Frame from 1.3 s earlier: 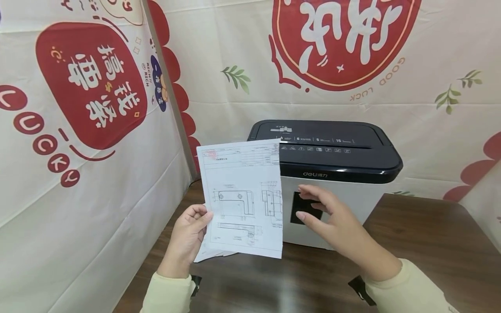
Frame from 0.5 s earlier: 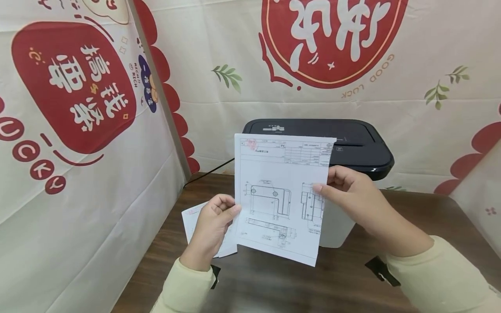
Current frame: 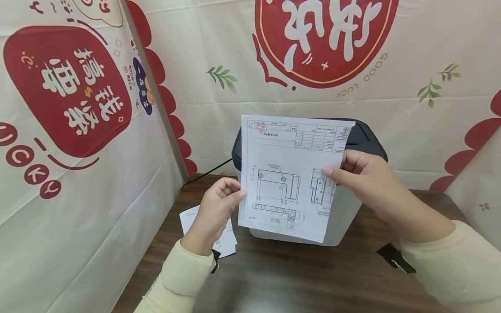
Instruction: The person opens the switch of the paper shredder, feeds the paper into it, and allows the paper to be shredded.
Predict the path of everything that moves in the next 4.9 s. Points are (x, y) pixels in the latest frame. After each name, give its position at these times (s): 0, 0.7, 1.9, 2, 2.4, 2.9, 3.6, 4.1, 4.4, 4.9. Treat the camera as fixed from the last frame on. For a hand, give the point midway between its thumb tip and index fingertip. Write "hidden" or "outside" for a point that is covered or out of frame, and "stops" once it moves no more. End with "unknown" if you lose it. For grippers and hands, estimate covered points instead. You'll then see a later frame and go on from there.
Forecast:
white sheet with technical drawing and red stamp: (290, 180) (305, 142) (315, 89) (315, 89) (311, 90) (310, 94) (308, 100) (305, 108) (305, 110) (305, 130)
left hand: (252, 190) (262, 157) (273, 114) (274, 114) (275, 114) (276, 114) (275, 119) (280, 123) stops
right hand: (330, 167) (348, 126) (361, 81) (360, 79) (354, 77) (349, 80) (344, 88) (340, 94) (338, 95) (337, 100)

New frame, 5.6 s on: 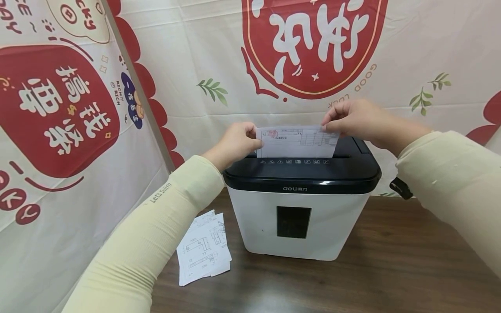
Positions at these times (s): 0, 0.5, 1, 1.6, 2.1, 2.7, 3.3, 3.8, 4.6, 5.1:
left hand: (270, 143) (270, 147) (268, 150) (257, 149) (232, 155) (212, 169) (195, 193) (189, 210) (184, 227) (185, 234)
right hand: (327, 128) (325, 138) (326, 149) (320, 152) (306, 158) (296, 170) (278, 197) (269, 219) (266, 237) (269, 242)

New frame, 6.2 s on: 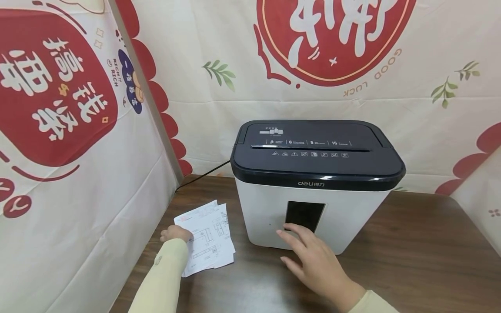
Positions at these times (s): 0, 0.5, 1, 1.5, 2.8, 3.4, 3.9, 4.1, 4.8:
white sheet with technical drawing and red stamp: (204, 237) (204, 237) (202, 237) (202, 237) (204, 232) (194, 234) (203, 247) (209, 247) (244, 246)
left hand: (191, 238) (191, 237) (191, 237) (189, 235) (193, 233) (181, 237) (186, 240) (192, 240) (224, 232)
right hand: (288, 245) (288, 246) (291, 246) (293, 247) (300, 249) (304, 248) (306, 248) (309, 247) (314, 245)

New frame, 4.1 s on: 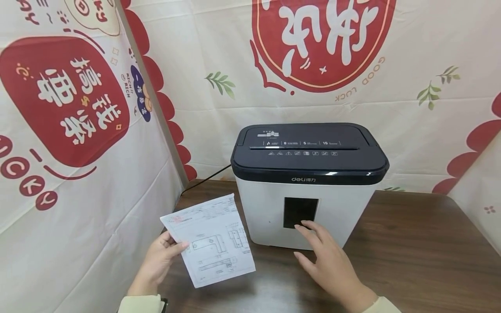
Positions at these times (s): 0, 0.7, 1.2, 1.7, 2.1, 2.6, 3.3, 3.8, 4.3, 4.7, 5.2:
white sheet with technical drawing and red stamp: (212, 243) (244, 240) (267, 236) (279, 233) (289, 227) (298, 209) (306, 171) (313, 131) (309, 107) (306, 105) (304, 102)
left hand: (196, 236) (225, 227) (245, 219) (255, 218) (262, 210) (268, 196) (272, 156) (274, 121) (276, 105) stops
right hand: (304, 239) (307, 236) (311, 232) (319, 234) (329, 226) (339, 207) (353, 163) (357, 122) (351, 106) (346, 103) (343, 101)

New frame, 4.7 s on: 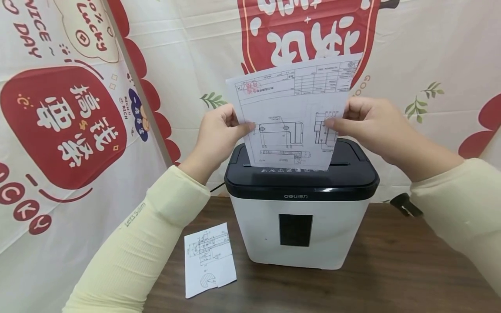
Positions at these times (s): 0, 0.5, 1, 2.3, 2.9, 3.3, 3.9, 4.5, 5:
white sheet with technical drawing and red stamp: (292, 122) (291, 119) (289, 122) (289, 140) (289, 148) (288, 153) (287, 156) (286, 160) (287, 163)
left hand: (262, 121) (265, 120) (265, 122) (269, 137) (270, 144) (270, 146) (266, 152) stops
right hand: (329, 120) (327, 117) (325, 119) (321, 136) (321, 141) (320, 144) (322, 153) stops

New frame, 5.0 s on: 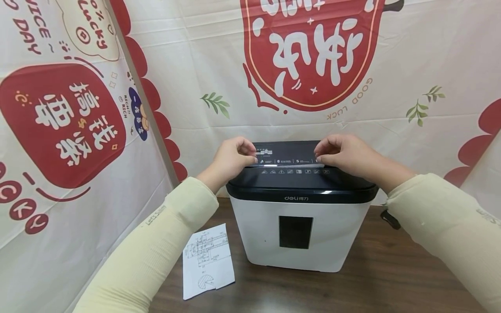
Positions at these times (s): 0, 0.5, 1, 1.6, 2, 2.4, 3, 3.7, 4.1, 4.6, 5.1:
left hand: (264, 156) (248, 159) (231, 170) (220, 185) (215, 199) (211, 211) (206, 233) (199, 244) (197, 248) (197, 254) (197, 256)
right hand: (323, 158) (321, 161) (315, 167) (309, 184) (297, 205) (292, 221) (287, 239) (281, 250) (279, 256) (279, 259) (280, 261)

